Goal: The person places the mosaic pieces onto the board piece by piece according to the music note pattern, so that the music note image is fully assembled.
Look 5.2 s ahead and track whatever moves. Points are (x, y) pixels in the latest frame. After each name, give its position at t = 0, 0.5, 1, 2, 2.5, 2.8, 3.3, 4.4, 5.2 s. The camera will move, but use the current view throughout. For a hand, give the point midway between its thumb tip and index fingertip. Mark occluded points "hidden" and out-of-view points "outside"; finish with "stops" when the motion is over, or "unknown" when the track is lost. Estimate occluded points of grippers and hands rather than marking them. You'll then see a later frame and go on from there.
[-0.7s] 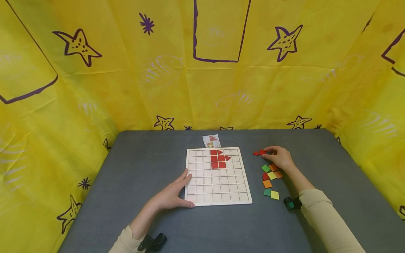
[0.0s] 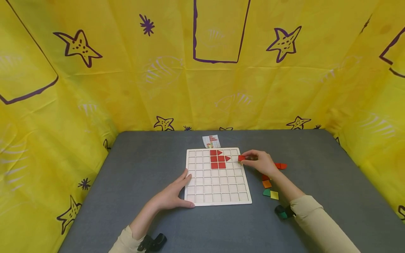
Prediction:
red square tile: (241, 158) (231, 165) stops
red triangle tile: (255, 154) (255, 154) (255, 154) (255, 154) (255, 153) (255, 153) (251, 154) (236, 164) (236, 165)
right hand: (241, 160) (229, 166) (227, 166) (251, 156) (256, 154) (255, 154) (252, 156) (234, 166) (245, 161)

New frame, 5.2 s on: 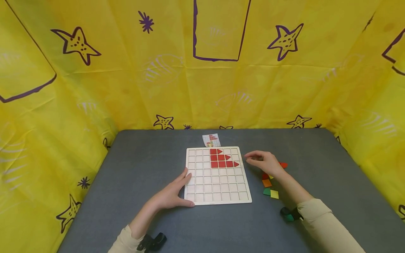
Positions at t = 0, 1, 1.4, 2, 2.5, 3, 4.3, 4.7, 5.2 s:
orange square tile: (273, 167) (273, 167) (273, 166) (270, 164) (246, 166) (221, 170) (215, 171) stops
right hand: (245, 160) (274, 166) (272, 166) (269, 165) (245, 168) (219, 173) (236, 167) (258, 166) (264, 169)

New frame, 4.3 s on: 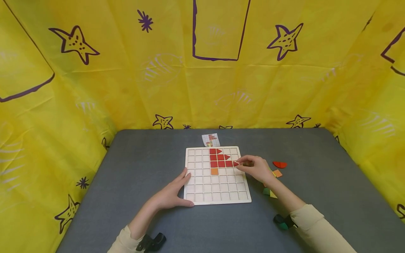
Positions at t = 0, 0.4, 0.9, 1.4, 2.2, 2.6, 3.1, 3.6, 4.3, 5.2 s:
light green square tile: (264, 168) (264, 168) (263, 167) (263, 167) (251, 165) (227, 172) (216, 180) stops
right hand: (235, 167) (258, 166) (263, 169) (264, 168) (249, 169) (226, 175) (216, 183) (214, 183) (233, 176) (264, 184)

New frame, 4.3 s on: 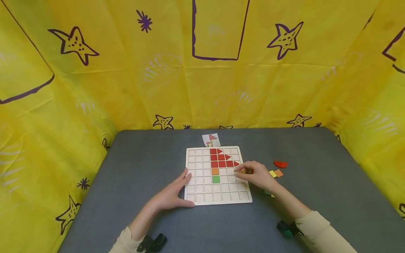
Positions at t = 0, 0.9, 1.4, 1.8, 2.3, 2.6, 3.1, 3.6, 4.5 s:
orange square tile: (267, 183) (267, 183) (267, 183) (268, 183) (266, 182) (257, 180) (229, 185) (217, 188) (216, 188)
right hand: (234, 176) (265, 184) (267, 185) (267, 186) (265, 185) (257, 182) (230, 188) (217, 191) (217, 191)

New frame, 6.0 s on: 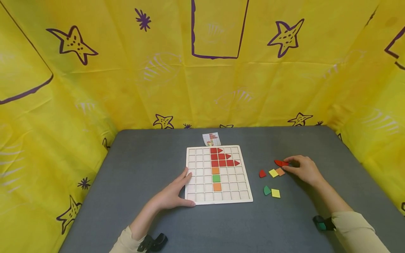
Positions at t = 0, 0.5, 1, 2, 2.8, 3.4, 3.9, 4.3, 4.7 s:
red quarter-circle tile: (285, 164) (285, 164) (260, 167) (220, 195) stops
right hand: (283, 165) (284, 166) (258, 170) (216, 198) (215, 198) (233, 184) (267, 177) (274, 176) (270, 176)

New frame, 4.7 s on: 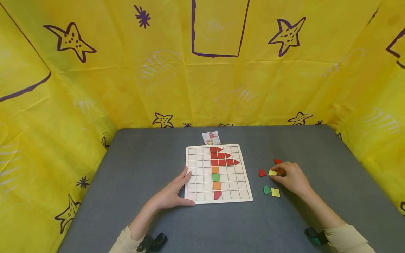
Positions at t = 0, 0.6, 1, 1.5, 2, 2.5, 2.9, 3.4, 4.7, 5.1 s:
yellow square tile: (273, 172) (270, 173) (254, 173) (219, 184) (208, 186) stops
yellow square tile: (275, 193) (275, 193) (275, 193) (275, 193) (275, 193) (275, 193) (275, 193) hidden (248, 187) (228, 189)
right hand: (270, 175) (268, 176) (252, 175) (216, 187) (205, 189) (207, 188) (226, 183) (262, 190) (246, 189) (225, 192)

